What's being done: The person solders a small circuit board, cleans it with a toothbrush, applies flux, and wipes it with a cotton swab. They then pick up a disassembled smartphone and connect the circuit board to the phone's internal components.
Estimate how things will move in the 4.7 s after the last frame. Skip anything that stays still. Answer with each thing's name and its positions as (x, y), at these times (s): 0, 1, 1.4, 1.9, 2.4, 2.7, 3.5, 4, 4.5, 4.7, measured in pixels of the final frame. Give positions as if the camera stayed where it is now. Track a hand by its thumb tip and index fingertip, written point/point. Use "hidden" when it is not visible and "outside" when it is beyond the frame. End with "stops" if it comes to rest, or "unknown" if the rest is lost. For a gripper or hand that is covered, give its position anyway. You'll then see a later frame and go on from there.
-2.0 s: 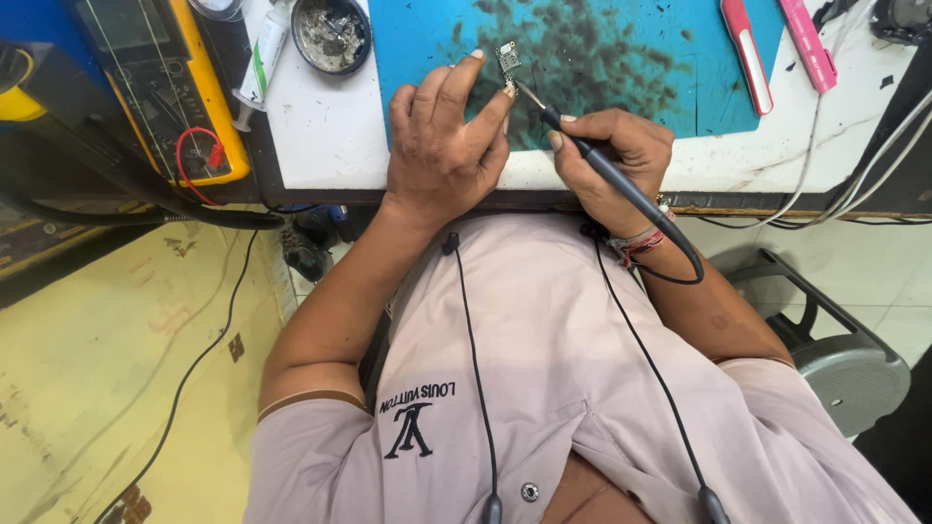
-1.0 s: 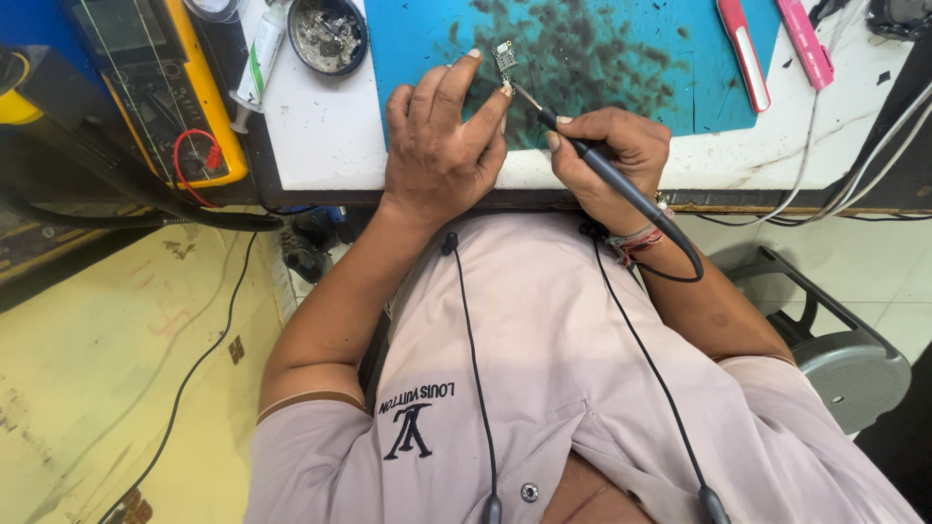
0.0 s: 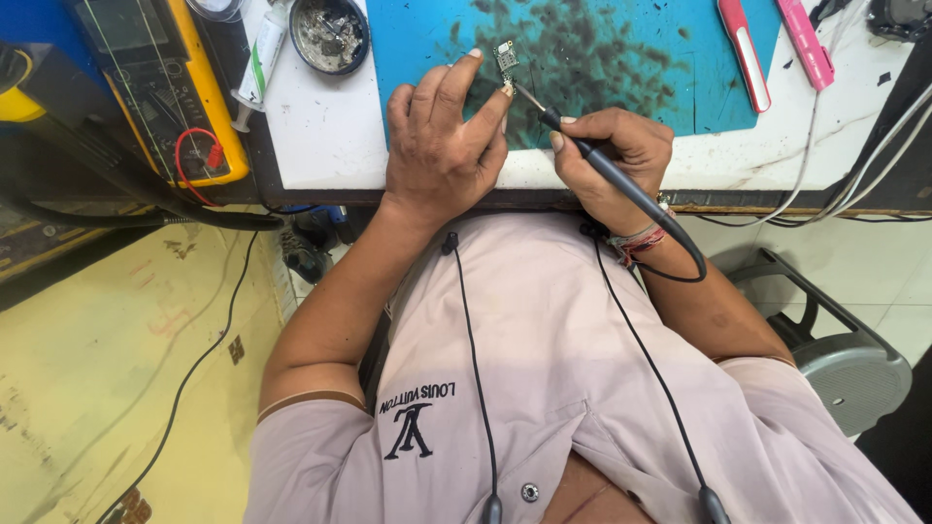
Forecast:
soldering iron: (604, 164) (602, 166) (605, 166) (605, 168) (607, 168) (604, 168) (605, 167) (605, 168) (626, 158) (630, 154)
left hand: (499, 121)/(503, 90) (492, 123)/(503, 90) (494, 125)/(504, 91) (498, 123)/(503, 90) (492, 123)/(503, 90) (493, 123)/(503, 88) (493, 125)/(503, 90) (498, 123)/(504, 91) (501, 115)/(479, 70) (527, 97)/(496, 55)
right hand: (559, 132)/(567, 126) (557, 134)/(567, 129) (560, 135)/(567, 128) (559, 134)/(567, 131) (560, 134)/(568, 130) (559, 135)/(569, 133) (559, 135)/(567, 131) (559, 136)/(568, 131) (585, 118)/(599, 111) (592, 112)/(605, 103)

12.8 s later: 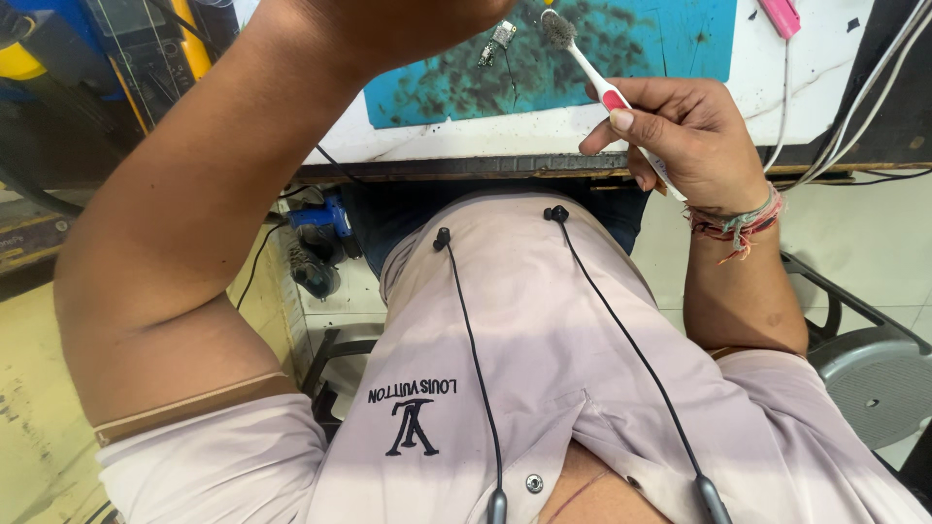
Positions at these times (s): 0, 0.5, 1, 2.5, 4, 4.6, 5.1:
small circuit board: (498, 42) (498, 42) (498, 42) (429, 62) (431, 66) (433, 71) (443, 75)
red and white toothbrush: (612, 100) (666, 86) (618, 114) (522, 117) (517, 124) (585, 81) (589, 74)
right hand: (619, 112)/(593, 93) (679, 99)/(648, 75) (634, 123)/(615, 87) (548, 147)/(505, 105) (540, 161)/(503, 112) (598, 109)/(578, 82) (558, 71)/(546, 52)

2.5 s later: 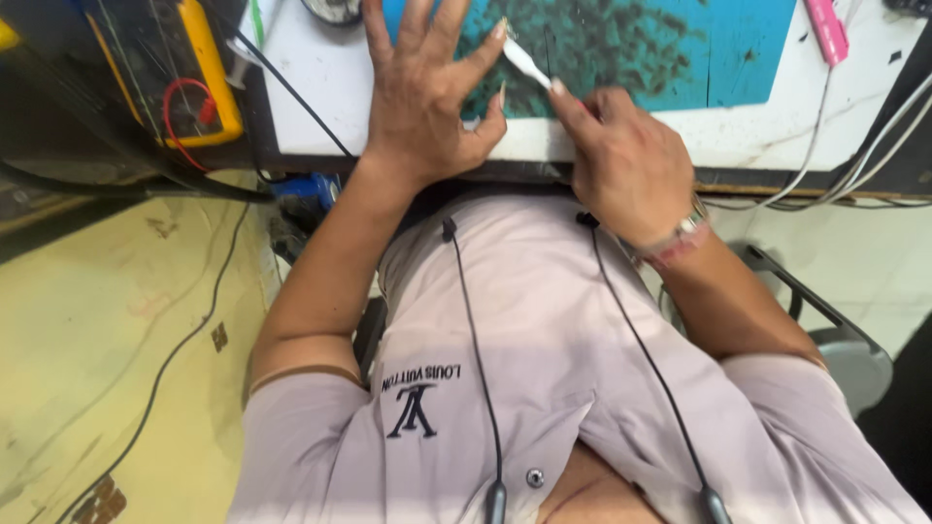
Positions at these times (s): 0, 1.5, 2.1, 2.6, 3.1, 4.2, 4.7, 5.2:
small circuit board: (504, 36) (508, 41) (510, 47) (519, 52) (518, 60) (536, 59) stops
red and white toothbrush: (571, 102) (564, 110) (645, 69) (651, 62) (635, 63) (663, 41) (653, 42) (671, 40)
left hand: (485, 101)/(494, 40) (488, 104)/(493, 47) (483, 97)/(493, 41) (493, 88)/(500, 44) (487, 90)/(514, 65) (476, 97)/(512, 68) (472, 92)/(510, 64) (477, 89)/(508, 57)
right hand: (593, 137)/(554, 88) (584, 151)/(552, 96) (653, 101)/(639, 70) (615, 56)/(609, 34) (591, 74)/(559, 62) (598, 68)/(565, 62) (588, 67)/(559, 62) (607, 61)/(584, 56)

